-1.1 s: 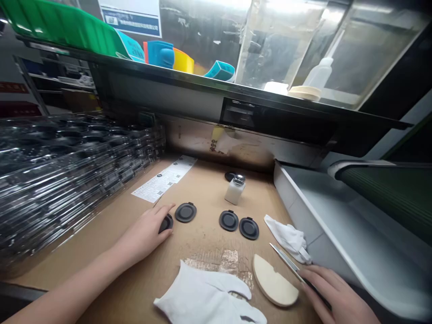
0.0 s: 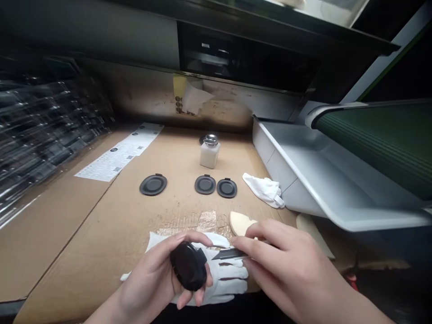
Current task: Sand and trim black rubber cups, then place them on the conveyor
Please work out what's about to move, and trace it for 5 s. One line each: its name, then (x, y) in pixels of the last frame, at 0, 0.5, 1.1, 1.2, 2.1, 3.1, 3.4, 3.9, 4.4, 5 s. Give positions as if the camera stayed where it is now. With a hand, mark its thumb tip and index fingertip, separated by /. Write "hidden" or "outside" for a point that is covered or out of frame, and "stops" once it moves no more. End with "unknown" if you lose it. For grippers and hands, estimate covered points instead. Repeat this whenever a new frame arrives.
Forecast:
black rubber cup: (188, 265) (192, 267) (194, 267) (194, 266) hidden (108, 203) stops
black rubber cup: (153, 184) (153, 184) (153, 184) (153, 184) (153, 184) (192, 263) (195, 266) (196, 266) stops
metal trimming knife: (253, 252) (253, 246) (260, 247) (263, 241) (273, 238) (259, 238) (260, 238) (264, 242) (267, 240) (264, 235)
left hand: (187, 236)/(209, 246) (191, 237)/(213, 247) (193, 239)/(215, 249) (191, 238)/(213, 247) (151, 194)/(146, 176) (188, 234)/(211, 237) (191, 236)/(214, 239) (192, 239)/(215, 241) (196, 239)/(217, 241) (198, 236)/(219, 242)
right hand: (253, 253)/(234, 247) (245, 261)/(226, 248) (247, 259)/(233, 254) (252, 254)/(236, 245) (272, 244)/(259, 234) (253, 247)/(232, 232) (250, 254)/(231, 240) (243, 256)/(235, 248) (243, 256)/(234, 250) (256, 244)/(237, 242)

